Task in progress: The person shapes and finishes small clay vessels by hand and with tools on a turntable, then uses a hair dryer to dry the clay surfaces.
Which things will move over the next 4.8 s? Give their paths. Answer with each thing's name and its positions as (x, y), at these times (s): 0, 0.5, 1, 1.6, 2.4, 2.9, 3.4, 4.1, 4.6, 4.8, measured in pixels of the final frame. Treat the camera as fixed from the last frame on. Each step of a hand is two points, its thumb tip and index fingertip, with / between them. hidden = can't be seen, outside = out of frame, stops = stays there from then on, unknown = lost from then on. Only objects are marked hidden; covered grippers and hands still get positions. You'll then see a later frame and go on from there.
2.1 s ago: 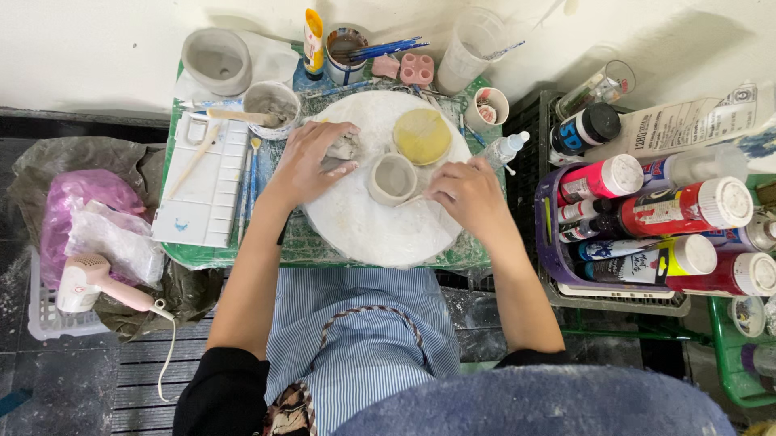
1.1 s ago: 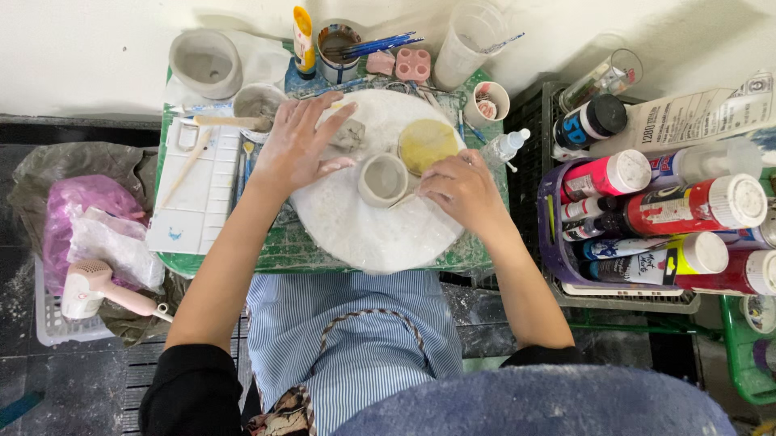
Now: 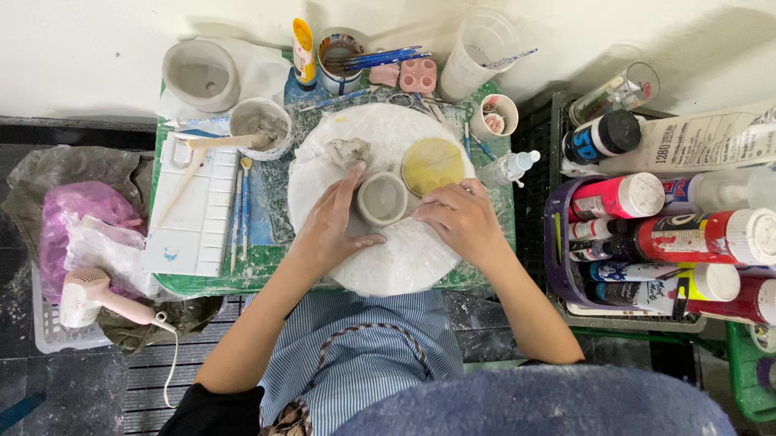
lump of gray clay: (349, 151) (349, 151) (349, 151) (349, 151) (349, 151) (349, 151) (349, 151) (349, 151) (339, 178) (335, 186)
flat wooden modeling tool: (410, 218) (411, 230) (399, 231) (399, 235) (411, 207) (429, 204) (438, 215) (417, 196) (418, 201) (418, 205)
left hand: (383, 246)/(360, 164) (378, 249)/(356, 164) (378, 250)/(359, 166) (386, 247)/(358, 171) (375, 234)/(365, 159) (373, 234)/(363, 157) (390, 244)/(356, 177) (383, 247)/(349, 186) (352, 187)/(346, 149) (349, 189)/(335, 154)
right hand: (419, 220)/(420, 216) (429, 238)/(428, 233) (410, 240)/(411, 239) (410, 244)/(407, 239) (422, 207)/(420, 201) (442, 209)/(445, 198) (448, 241)/(445, 212) (426, 214)/(424, 196) (426, 219)/(425, 201) (428, 217)/(426, 202)

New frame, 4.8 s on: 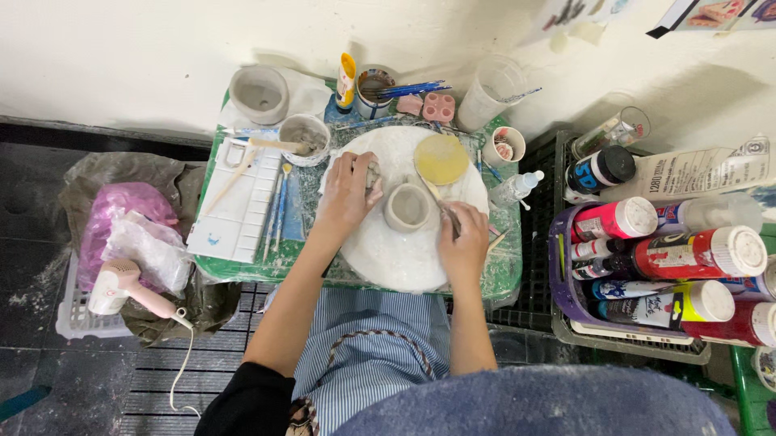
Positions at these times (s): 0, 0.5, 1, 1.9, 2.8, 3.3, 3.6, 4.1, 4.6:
lump of gray clay: (371, 177) (371, 183) (365, 179) (365, 179) (365, 180) (370, 164) (373, 153) (379, 135) (397, 141)
round yellow sponge: (440, 159) (440, 159) (440, 159) (440, 159) (429, 141) (379, 149) (306, 188) (250, 220) (259, 218)
left hand: (379, 188)/(371, 156) (378, 186)/(369, 155) (371, 180)/(358, 150) (370, 188)/(364, 178) (378, 196)/(367, 162) (354, 178)/(346, 146) (291, 202)/(292, 182) (248, 225)/(212, 205) (357, 229)/(352, 200)
right hand: (446, 218)/(445, 205) (447, 211)/(446, 204) (495, 231)/(503, 221) (446, 180)/(450, 173) (437, 149)/(452, 118) (400, 157)/(408, 133) (338, 205)/(340, 168) (385, 151)/(378, 126) (396, 151)/(393, 131)

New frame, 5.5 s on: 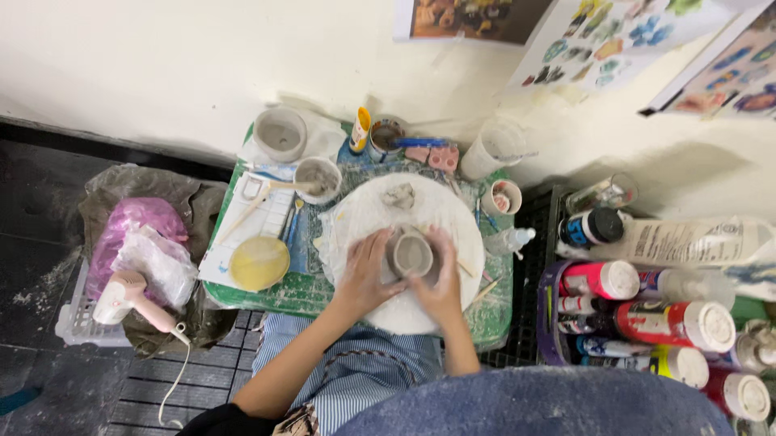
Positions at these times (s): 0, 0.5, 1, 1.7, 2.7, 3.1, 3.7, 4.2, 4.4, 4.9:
small gray clay mug: (412, 254) (414, 255) (414, 266) (403, 271) (373, 275) (405, 252) stops
flat wooden modeling tool: (461, 265) (461, 265) (461, 265) (460, 235) (444, 241) stops
left hand: (407, 285)/(387, 227) (403, 284)/(393, 228) (401, 292)/(387, 236) (403, 301)/(388, 239) (373, 298)/(358, 259) (278, 313)/(273, 300) (302, 319)/(308, 325) (339, 334)/(319, 344) (345, 363)/(340, 330) (311, 361)/(302, 326)
right hand: (407, 269)/(435, 230) (398, 275)/(436, 229) (395, 285)/(431, 240) (462, 249)/(465, 236) (371, 274)/(378, 243) (381, 266)/(370, 259) (466, 293)/(460, 311) (410, 339)/(418, 349) (383, 373)/(382, 343) (406, 363)/(415, 328)

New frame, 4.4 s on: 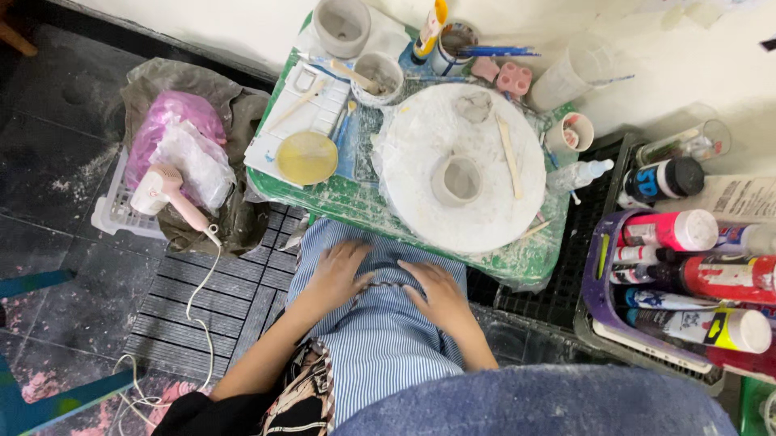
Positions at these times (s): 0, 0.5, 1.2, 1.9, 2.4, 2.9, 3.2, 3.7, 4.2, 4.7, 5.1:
pink and white hair dryer: (162, 190) (162, 190) (162, 190) (127, 180) (103, 168) (295, 156) (498, 184) (552, 197) (559, 203) (588, 221) (573, 215)
left hand: (372, 278)/(369, 246) (337, 273)/(330, 240) (213, 235)/(176, 217) (184, 201)/(157, 209) (169, 206)/(165, 202) (320, 237)/(308, 215) (434, 250)/(434, 215) (481, 264)/(489, 225) (489, 282)/(500, 239) (457, 230)/(461, 205) (492, 196)/(486, 120)
right hand: (407, 292)/(408, 265) (429, 287)/(441, 256) (227, 263)/(215, 242) (185, 237)/(176, 203) (124, 187)/(136, 189) (301, 222)/(301, 184) (435, 230)/(461, 196) (494, 237)/(520, 218) (505, 242)/(527, 226) (543, 266)/(561, 247) (531, 263)/(548, 243)

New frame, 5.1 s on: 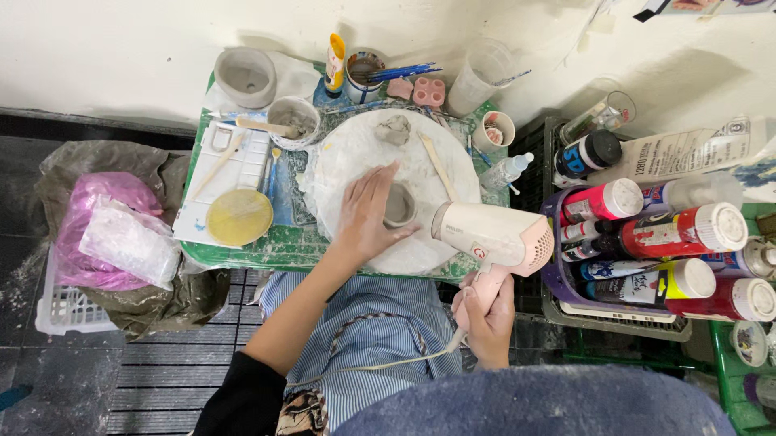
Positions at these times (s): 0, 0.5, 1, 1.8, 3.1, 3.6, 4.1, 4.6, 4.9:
pink and white hair dryer: (495, 240) (477, 208) (466, 208) (508, 227) (499, 230) (479, 251) (472, 247) (481, 226) (486, 221)
left hand: (418, 231)/(395, 162) (407, 246)/(374, 171) (398, 263)/(365, 212) (380, 253)/(376, 238) (362, 247)/(364, 239) (377, 258)/(375, 242) stops
right hand: (468, 291)/(482, 267) (457, 269)/(472, 238) (445, 275)/(460, 239) (470, 285)/(493, 257) (463, 283)/(484, 258) (453, 302)/(470, 279) (454, 302)/(465, 277) (455, 279)/(473, 254) (458, 275)/(478, 248)

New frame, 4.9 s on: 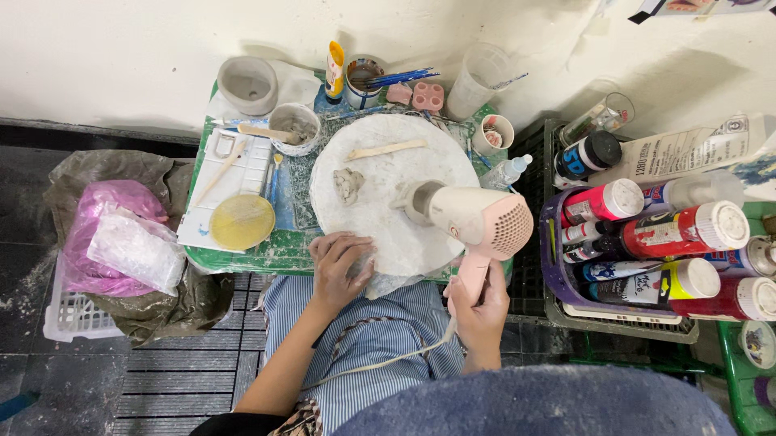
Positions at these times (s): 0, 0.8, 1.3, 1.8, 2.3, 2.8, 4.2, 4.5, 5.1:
pink and white hair dryer: (481, 223) (479, 217) (511, 222) (499, 223) (494, 223) (479, 227) (500, 231) stops
left hand: (373, 261)/(370, 249) (367, 261)/(368, 251) (415, 251)/(383, 206) (419, 244)/(388, 202) (420, 248)/(395, 197) (414, 245)/(386, 195) (362, 259)/(350, 222) stops
right hand: (455, 278)/(475, 250) (458, 270)/(474, 243) (477, 270)/(492, 248) (470, 273)/(484, 250) (465, 274)/(479, 250) (453, 279)/(467, 255) (470, 281)/(483, 258) stops

